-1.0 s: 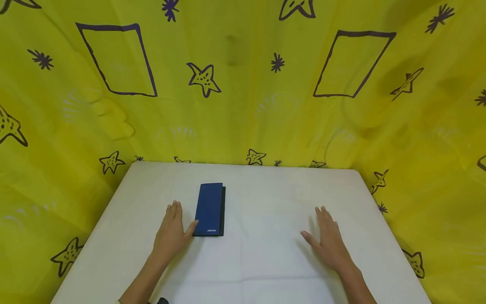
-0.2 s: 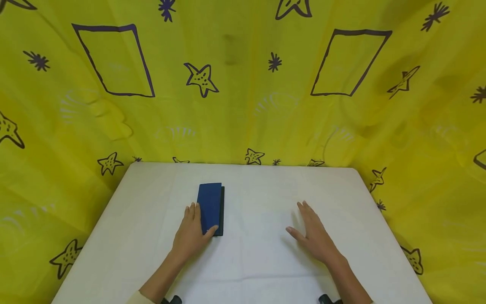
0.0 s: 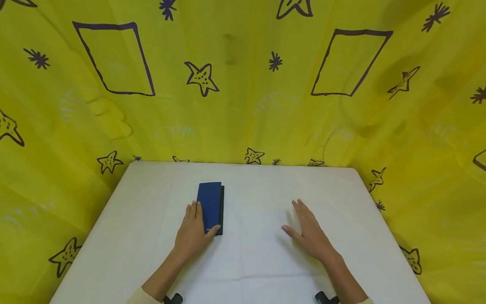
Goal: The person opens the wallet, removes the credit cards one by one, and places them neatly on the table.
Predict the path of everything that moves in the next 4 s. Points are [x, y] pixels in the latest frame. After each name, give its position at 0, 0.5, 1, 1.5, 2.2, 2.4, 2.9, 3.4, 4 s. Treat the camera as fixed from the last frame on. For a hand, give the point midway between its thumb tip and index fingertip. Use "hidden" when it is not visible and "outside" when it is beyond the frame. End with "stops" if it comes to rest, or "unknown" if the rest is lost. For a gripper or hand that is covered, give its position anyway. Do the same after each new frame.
blue long wallet: [210, 209] [210, 208] [210, 208] [208, 208] [206, 209] [204, 209] [199, 209] stops
left hand: [212, 216] [215, 218] [214, 218] [205, 212] [195, 211] [190, 211] [175, 213] [179, 221] [179, 224]
right hand: [292, 214] [278, 212] [265, 215] [257, 213] [252, 211] [252, 211] [251, 212] stops

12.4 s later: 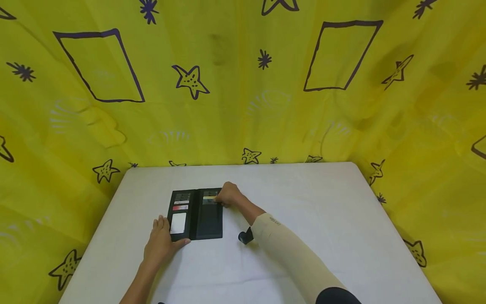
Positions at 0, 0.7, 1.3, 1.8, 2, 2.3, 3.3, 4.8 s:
black credit card: [210, 202] [210, 201] [210, 201] [209, 199] [209, 198] [210, 196] [214, 185] [237, 191]
right hand: [221, 202] [220, 201] [220, 201] [219, 197] [220, 196] [220, 193] [224, 178] [245, 183]

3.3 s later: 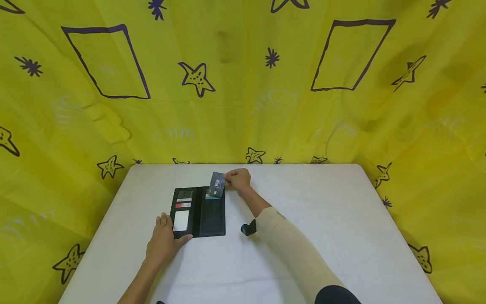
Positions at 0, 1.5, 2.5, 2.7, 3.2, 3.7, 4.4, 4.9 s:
black credit card: [217, 184] [241, 190] stops
right hand: [228, 177] [249, 182] [249, 183] [249, 182] [243, 182] [231, 190] [220, 201] [220, 202]

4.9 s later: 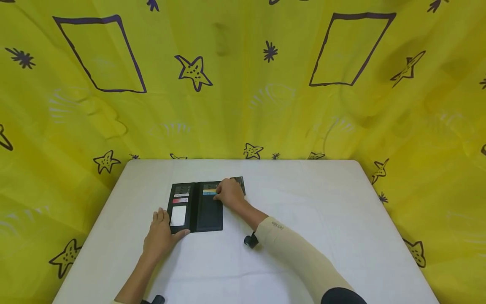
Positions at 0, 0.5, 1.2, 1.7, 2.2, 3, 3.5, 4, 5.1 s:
right hand: [218, 197] [218, 199] [218, 198] [218, 198] [219, 197] [220, 198] [222, 193] [222, 189] [217, 187]

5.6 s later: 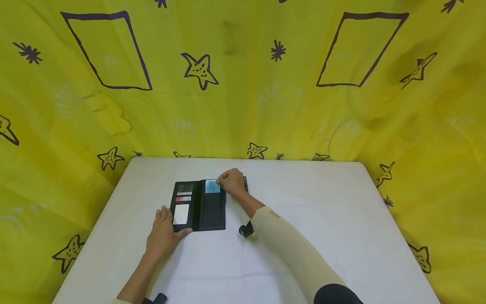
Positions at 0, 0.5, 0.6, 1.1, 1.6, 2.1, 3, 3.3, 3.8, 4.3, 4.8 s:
light blue credit card: [213, 187] [213, 184] [213, 184] [215, 178] [231, 177] [249, 179] [257, 184] stops
right hand: [221, 182] [220, 177] [221, 175] [225, 167] [239, 166] [259, 167] [265, 175] stops

